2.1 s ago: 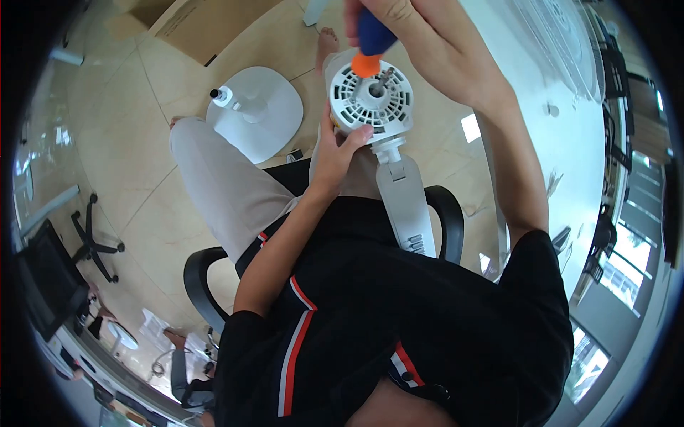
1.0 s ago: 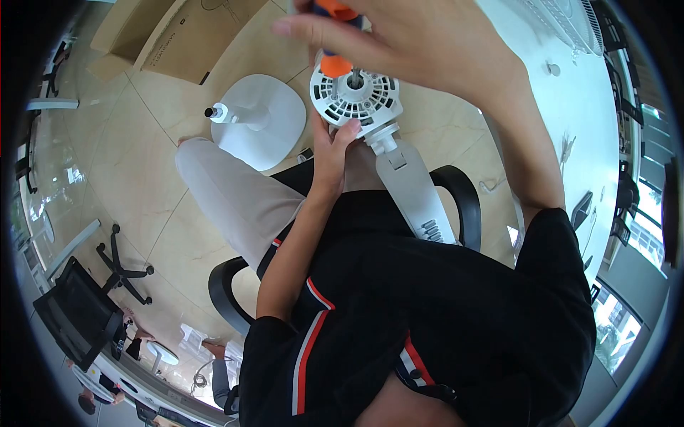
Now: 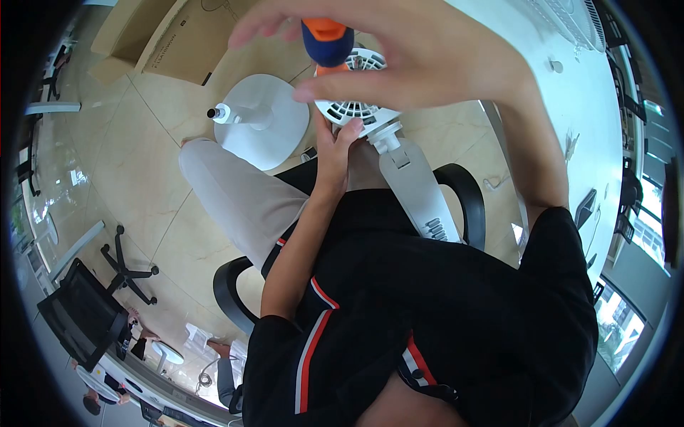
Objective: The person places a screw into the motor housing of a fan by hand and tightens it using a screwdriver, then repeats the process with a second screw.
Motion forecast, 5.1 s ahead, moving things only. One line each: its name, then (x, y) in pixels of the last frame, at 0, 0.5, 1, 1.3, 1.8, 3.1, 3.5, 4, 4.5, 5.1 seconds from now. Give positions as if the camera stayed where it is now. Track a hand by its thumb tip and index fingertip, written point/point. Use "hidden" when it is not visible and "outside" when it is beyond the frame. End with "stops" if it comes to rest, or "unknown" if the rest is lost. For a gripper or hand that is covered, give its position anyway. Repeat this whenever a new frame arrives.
orange and blue screwdriver: (329, 51) (336, 65) (329, 44) (335, 62) (318, 62) (332, 75) (339, 66) (327, 48) (337, 57) (339, 68)
white fan motor housing with neck: (363, 113) (362, 109) (363, 112) (362, 110) (368, 127) (362, 109) stops
right hand: (312, 69)/(281, 37) (338, 44)/(306, 9) (307, 66)/(295, 24) (313, 32)/(311, 1) (280, 77)/(266, 54) (318, 77)/(291, 32) (337, 39)/(307, 7) (307, 67)/(274, 34) (332, 39)/(283, 12) (360, 84)/(299, 61)

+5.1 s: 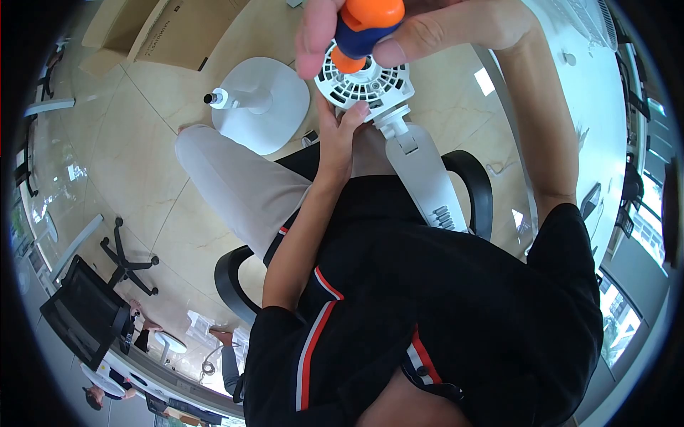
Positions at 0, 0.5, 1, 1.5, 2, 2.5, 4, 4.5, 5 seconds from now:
orange and blue screwdriver: (356, 45) (312, 13) (354, 16) (342, 37) (276, 81) (281, 23) (256, 39) (288, 25) (312, 21)
left hand: (361, 103)/(338, 75) (359, 102)/(338, 77) (361, 100)/(337, 74) (361, 101)/(340, 78) (365, 104)/(329, 77) stops
right hand: (378, 64)/(309, 35) (283, 41)/(275, 10) (258, 8)/(335, 31) outside (282, 109)/(210, 81) outside/(267, 41) (234, 4)/(224, 49) outside/(263, 36) outside/(265, 0)

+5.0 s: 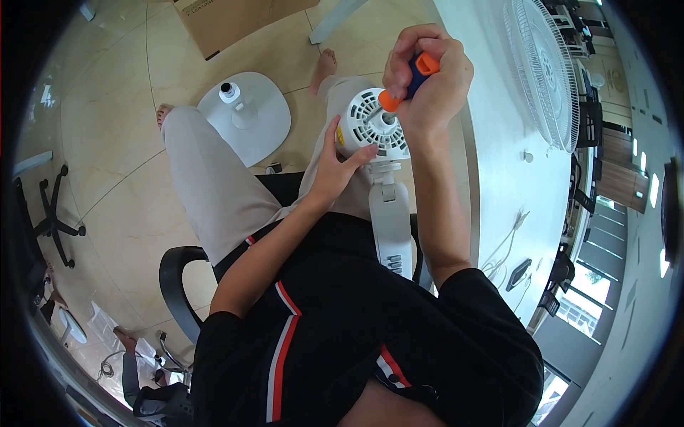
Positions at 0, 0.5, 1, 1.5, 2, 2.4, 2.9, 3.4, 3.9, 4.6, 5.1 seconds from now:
orange and blue screwdriver: (411, 84) (414, 94) (424, 104) (411, 88) (429, 77) (428, 91) (420, 88) (442, 85) (440, 62) (424, 73) (419, 73)
right hand: (427, 40)/(393, 51) (450, 56)/(419, 50) (471, 72)/(447, 59) (432, 59)/(364, 43) (433, 50)/(435, 84) (425, 52)/(427, 87) (426, 43)/(419, 79) (510, 43)/(488, 69) (471, 10)/(466, 32) (470, 19)/(463, 41) (472, 24)/(459, 48)

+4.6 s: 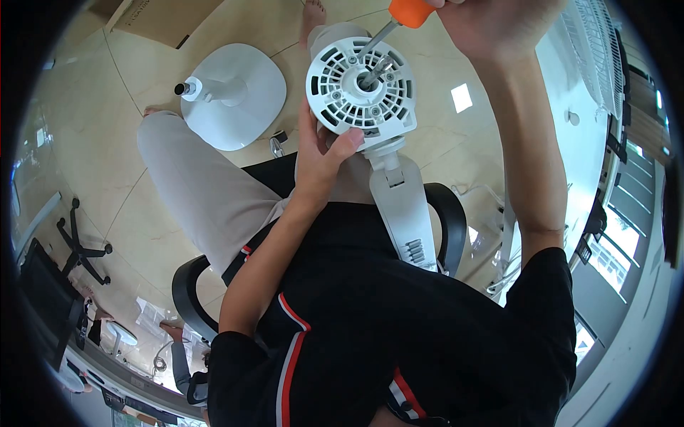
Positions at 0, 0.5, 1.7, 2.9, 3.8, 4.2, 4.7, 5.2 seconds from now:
orange and blue screwdriver: (411, 11) (399, 14) (360, 8) outside outside outside outside (404, 6)

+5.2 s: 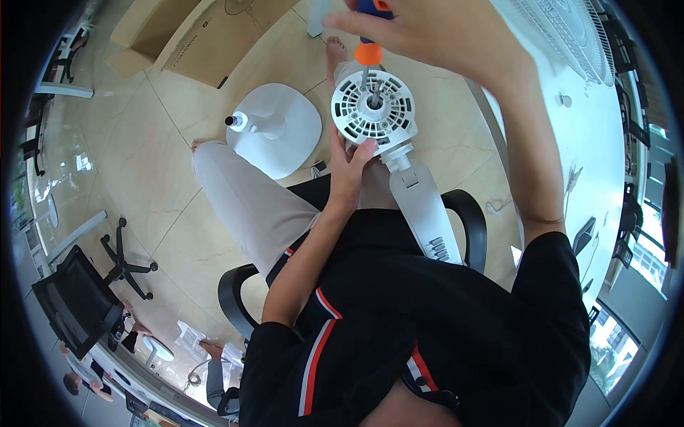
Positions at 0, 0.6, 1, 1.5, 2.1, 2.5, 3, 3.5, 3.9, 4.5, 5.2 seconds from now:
orange and blue screwdriver: (370, 46) (372, 44) (361, 57) (358, 57) (358, 44) (366, 52) (363, 46) (363, 51) (360, 43) (367, 39) (358, 24)
right hand: (368, 15)/outside (324, 33)/(321, 7) (323, 35)/(326, 2) (328, 32)/outside (349, 16)/outside (344, 22)/(333, 3) (341, 18)/outside (362, 47)/(342, 7) (374, 27)/outside (354, 5)/(363, 0) (341, 42)/(343, 12)

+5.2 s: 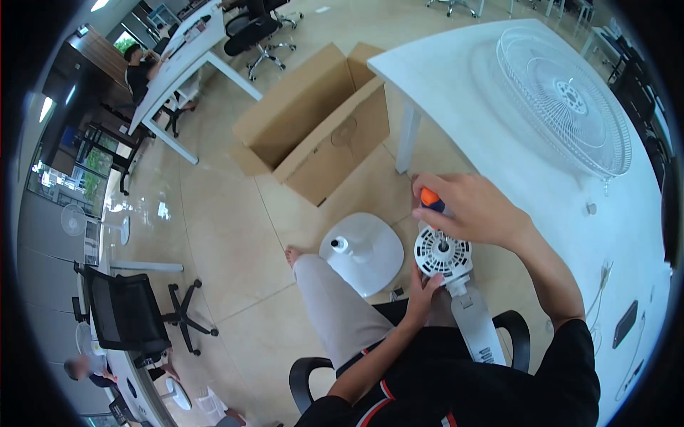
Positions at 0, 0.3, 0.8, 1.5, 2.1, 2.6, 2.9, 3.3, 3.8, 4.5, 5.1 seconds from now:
right hand: (424, 218)/(425, 198) (434, 210)/(431, 188) (426, 222)/(421, 200) (431, 202)/(432, 177) (430, 203)/(435, 181) (423, 219)/(428, 196) (435, 206)/(434, 188) (434, 195)/(434, 174) (433, 215)/(421, 191) (435, 218)/(417, 187) (425, 228)/(429, 201)

